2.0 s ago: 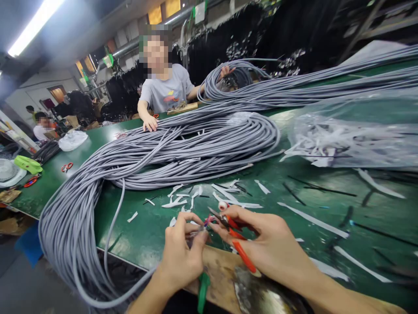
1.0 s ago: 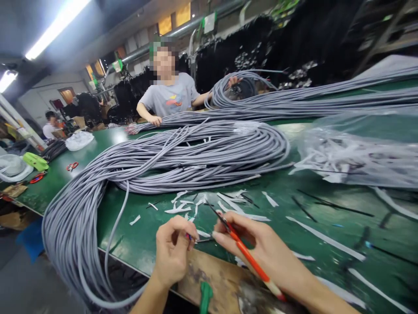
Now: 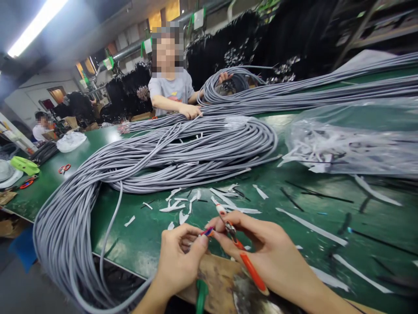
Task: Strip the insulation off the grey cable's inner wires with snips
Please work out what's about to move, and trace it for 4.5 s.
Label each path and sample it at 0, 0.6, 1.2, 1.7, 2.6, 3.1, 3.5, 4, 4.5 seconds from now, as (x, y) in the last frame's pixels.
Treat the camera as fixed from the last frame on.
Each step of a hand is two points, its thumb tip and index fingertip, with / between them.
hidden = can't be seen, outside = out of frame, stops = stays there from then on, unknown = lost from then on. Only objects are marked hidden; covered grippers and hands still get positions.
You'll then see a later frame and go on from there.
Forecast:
orange-handled snips: (241, 250) (245, 242) (242, 241) (240, 240) (237, 241) (237, 245) (240, 249) (237, 244) (237, 250)
left hand: (211, 235)/(208, 241) (211, 245)/(221, 251) (203, 243)/(205, 235) (193, 236)/(202, 245) (195, 233)/(201, 228) (206, 231)/(210, 252) (206, 236)/(204, 247) (208, 240)/(209, 232) (197, 235)/(207, 236)
right hand: (213, 228)/(213, 234) (205, 231)/(214, 234) (212, 232)/(216, 236) (206, 233)/(214, 238) (206, 227)/(215, 232) (202, 231)/(211, 233) (203, 232)/(217, 239) (205, 233)/(219, 239) (209, 232)/(222, 244)

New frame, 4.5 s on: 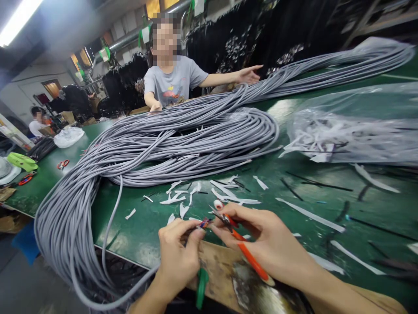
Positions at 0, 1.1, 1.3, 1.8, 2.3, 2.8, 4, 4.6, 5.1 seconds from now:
orange-handled snips: (238, 239) (245, 245) (244, 245) (236, 237) (238, 232) (260, 232) (225, 232) (228, 241) (229, 245)
grey cable with exposed coloured wires: (120, 299) (121, 298) (121, 298) (119, 298) (120, 298) (126, 273) (120, 290) (120, 288) (118, 294)
left hand: (197, 226)/(207, 226) (206, 233)/(209, 238) (206, 234)/(211, 240) (204, 233)/(208, 231) (209, 229)/(202, 229) (205, 216)/(216, 220) (190, 224)/(200, 236) (197, 226)/(200, 249) (201, 228)/(193, 246)
right hand: (210, 223)/(223, 234) (218, 226)/(230, 241) (219, 228)/(231, 243) (213, 225)/(223, 236) (203, 224)/(219, 226) (218, 209)/(237, 220) (203, 220)/(220, 231) (225, 226)/(221, 237) (226, 232)/(235, 251)

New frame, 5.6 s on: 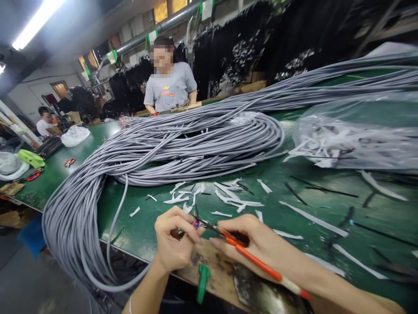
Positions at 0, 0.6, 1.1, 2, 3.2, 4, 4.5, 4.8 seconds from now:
orange-handled snips: (235, 242) (231, 238) (229, 235) stops
left hand: (204, 226)/(198, 246) (200, 221)/(188, 196) (194, 218)/(187, 210) (197, 218)/(184, 201) (188, 221)/(196, 228) (194, 223)/(187, 204) (190, 222)/(185, 215) (190, 219)/(185, 210)
right hand: (213, 238)/(243, 245) (202, 225)/(234, 239) (198, 228)/(232, 239) (201, 224)/(231, 237) (202, 227)/(231, 240) (203, 229)/(234, 243) (201, 232)/(230, 241) (199, 228)/(229, 239)

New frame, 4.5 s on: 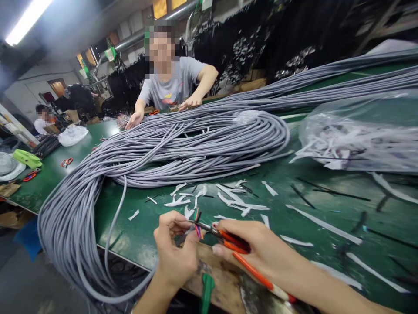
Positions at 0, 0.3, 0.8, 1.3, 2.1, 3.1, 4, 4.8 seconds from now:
orange-handled snips: (234, 246) (233, 247) (236, 242) (231, 241) (270, 245) hidden (239, 256) (237, 231)
grey cable with exposed coloured wires: (123, 296) (121, 295) (121, 294) (122, 291) (121, 296) (123, 300) (122, 302) outside
left hand: (193, 228)/(187, 222) (192, 225)/(188, 216) (191, 223)/(193, 227) (193, 224)/(198, 232) (208, 243)/(214, 236) (188, 240)/(206, 252) (197, 243)/(212, 263) (193, 286)/(207, 259)
right hand: (205, 240)/(236, 250) (202, 236)/(234, 248) (208, 231)/(228, 238) (209, 231)/(217, 235) (222, 226)/(233, 235) unknown

